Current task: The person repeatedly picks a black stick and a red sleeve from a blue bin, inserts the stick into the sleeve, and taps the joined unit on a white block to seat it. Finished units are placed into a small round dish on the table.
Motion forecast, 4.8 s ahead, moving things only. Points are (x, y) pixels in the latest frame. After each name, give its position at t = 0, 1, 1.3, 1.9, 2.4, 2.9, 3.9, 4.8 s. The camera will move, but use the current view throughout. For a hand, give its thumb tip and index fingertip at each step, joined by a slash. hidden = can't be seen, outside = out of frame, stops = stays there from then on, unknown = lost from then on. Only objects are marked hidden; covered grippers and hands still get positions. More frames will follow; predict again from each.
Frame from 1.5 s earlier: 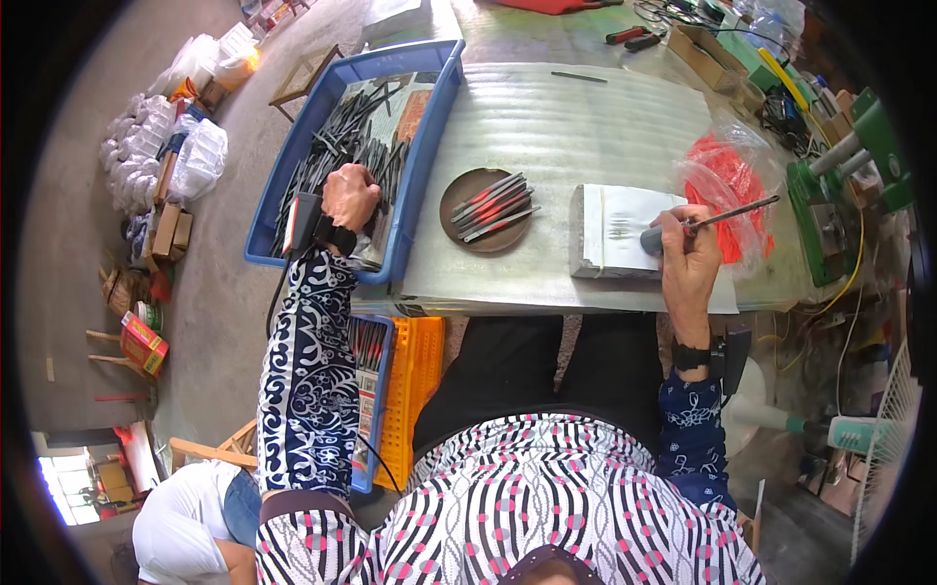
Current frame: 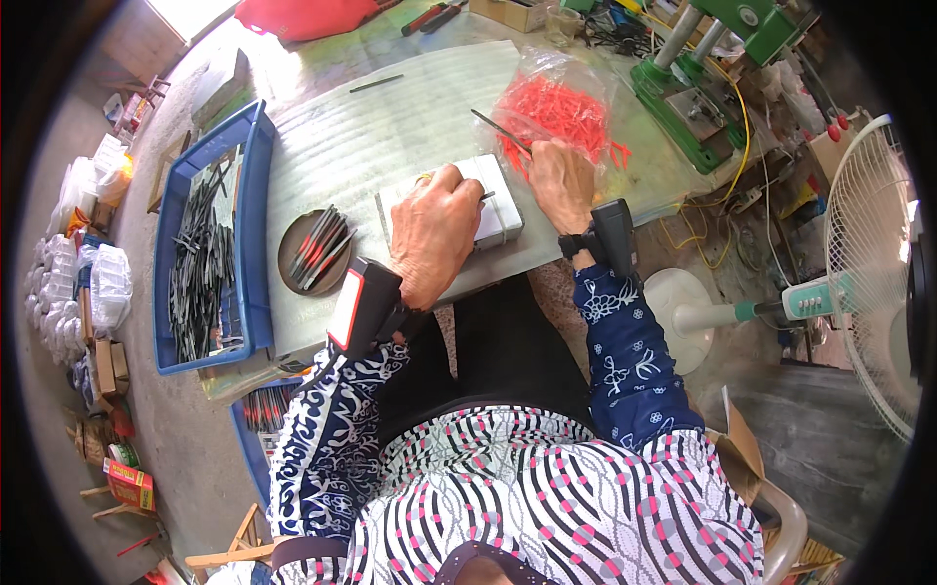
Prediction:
metal file with dark gray handle: (524, 148) (568, 159) (470, 189) (426, 211) (423, 206) (434, 199) (494, 161) (491, 156)
thin black stick: (471, 200) (444, 212) (439, 216) stops
red plastic sleeve: hidden (532, 186) (477, 212) (436, 218) stops
left hand: (472, 208)/(473, 202) (418, 226)/(415, 222) (417, 227)/(414, 223) (416, 228)/(413, 217) (416, 226)/(412, 218) (417, 226)/(413, 221) (416, 228)/(413, 224) (410, 222)/(407, 213)
right hand: (531, 158)/(537, 161) (538, 181)/(523, 169) (479, 213)/(474, 199) (451, 211)/(451, 212) (448, 210)/(452, 211) (448, 210)/(443, 200) (454, 188)/(478, 170) (448, 180)/(467, 162)

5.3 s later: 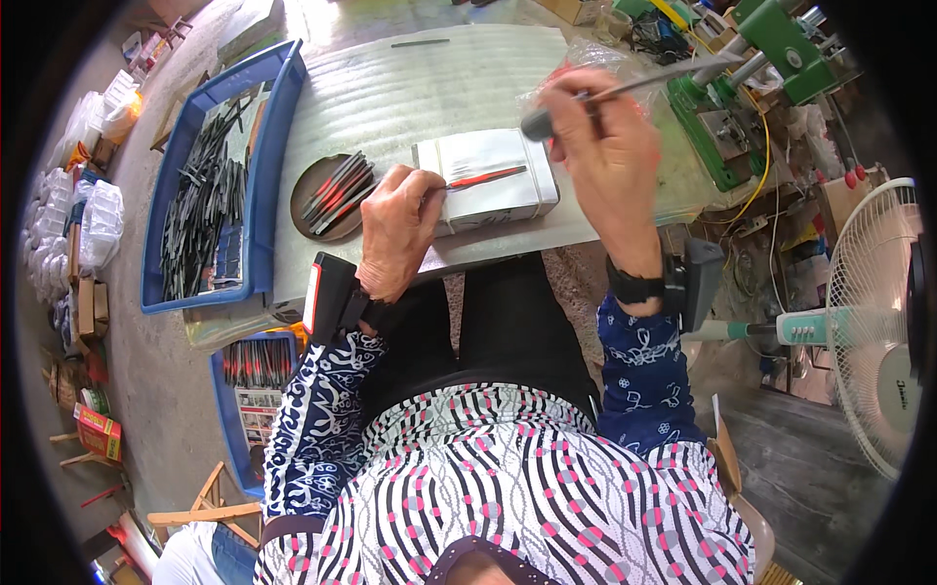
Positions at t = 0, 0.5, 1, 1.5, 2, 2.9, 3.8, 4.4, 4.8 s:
metal file with dark gray handle: (618, 91) (572, 123) (465, 139) (461, 144) (541, 138) (554, 142) (561, 138) (580, 128) (595, 122)
thin black stick: (473, 181) (473, 181) (451, 188) (399, 189) (352, 193) hidden hidden hidden hidden
red plastic sleeve: (471, 181) (473, 179) (430, 181) (390, 185) (353, 190) hidden hidden hidden hidden
bunch of black sticks with red sleeves: (338, 193) (338, 193) (338, 193) (338, 193) (338, 193) (343, 185) (334, 205) (247, 375) (278, 362)
left hand: (439, 191)/(439, 182) (440, 190)/(438, 181) (438, 192)/(438, 184) (444, 197)/(441, 190) (325, 212)/(326, 209) (339, 211)/(329, 185) (345, 223)/(327, 207) (268, 382)/(256, 380) (291, 363)/(278, 364)
right hand: (542, 108)/(553, 105) (521, 134)/(536, 131) (425, 150)/(447, 133) (432, 170)/(448, 151) (490, 154)/(501, 153) (500, 152)/(511, 153) (519, 141)/(521, 140) (543, 124)/(541, 134) (560, 118)/(557, 127)

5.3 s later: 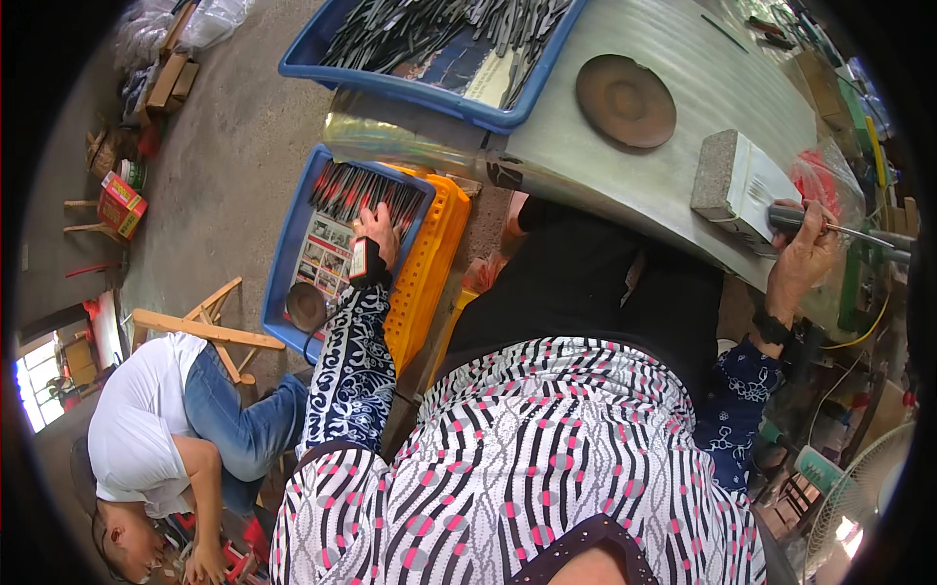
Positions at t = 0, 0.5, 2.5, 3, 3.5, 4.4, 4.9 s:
metal file with dark gray handle: (830, 227) (819, 227) (796, 211) (778, 197) (798, 213) (740, 173) (730, 168)
thin black stick: hidden hidden (715, 141) (750, 192) (743, 186) (735, 189) (733, 187)
red plastic sleeve: hidden hidden hidden hidden (797, 234) (743, 186) (734, 184)
left hand: (397, 229)/(380, 209) (356, 187)/(348, 174) (680, 136)/(686, 126) (721, 180)/(723, 179) (713, 174)/(713, 167) stops
right hand: (814, 201)/(799, 202) (802, 203)/(795, 204) (791, 230)/(791, 227) (779, 208)/(777, 214) (786, 238)/(794, 219) (757, 200)/(752, 194) (749, 193)/(744, 191)

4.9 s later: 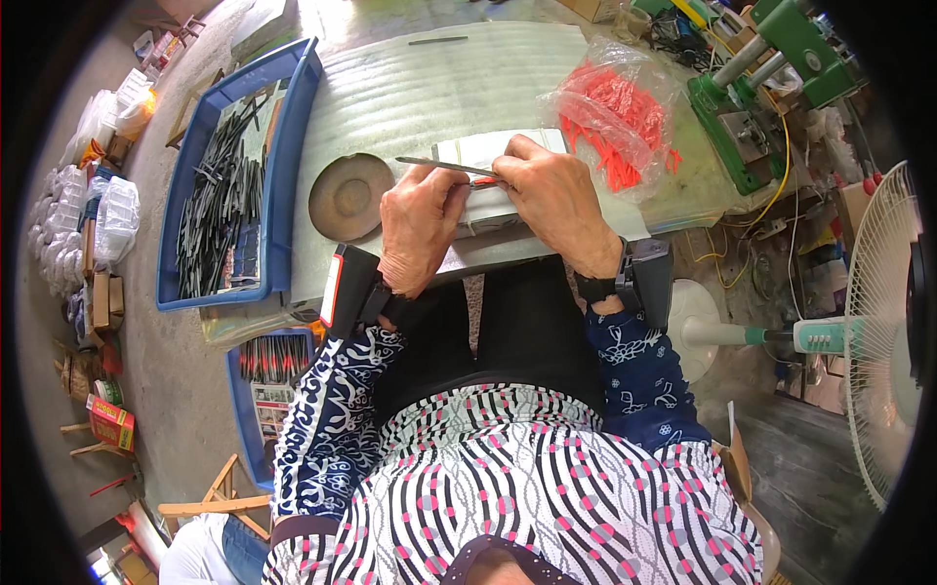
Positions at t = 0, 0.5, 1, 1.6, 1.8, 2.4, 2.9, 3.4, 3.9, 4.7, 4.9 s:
metal file with dark gray handle: (476, 171) (572, 133) (543, 127) (584, 123) (592, 130) (509, 125) (518, 131) (591, 148) (598, 155) (600, 158) (617, 160)
thin black stick: (485, 186) (492, 180) (489, 181) (497, 181) (495, 180) (475, 185) (476, 185) (355, 199) stops
red plastic sleeve: (488, 181) (498, 176) (491, 180) (497, 179) (495, 179) (475, 184) (409, 189) (355, 197) stops
left hand: (464, 186)/(461, 178) (466, 185)/(463, 183) (464, 190)/(461, 185) (464, 188)/(461, 185) (464, 189)/(461, 185) (466, 187)/(463, 183) (463, 187)/(460, 184) (333, 214)/(331, 214) (267, 199)/(268, 194) (233, 213)/(229, 211) (229, 214)/(226, 210)
right hand: (509, 175)/(506, 176) (519, 151)/(545, 136) (498, 144)/(517, 135) (548, 139)/(561, 133) (545, 131)/(555, 129) (467, 143)/(489, 131) (476, 155)/(494, 143) (542, 151)/(547, 156) (553, 152)/(556, 158) (552, 157)/(554, 159) (569, 156)/(576, 164)

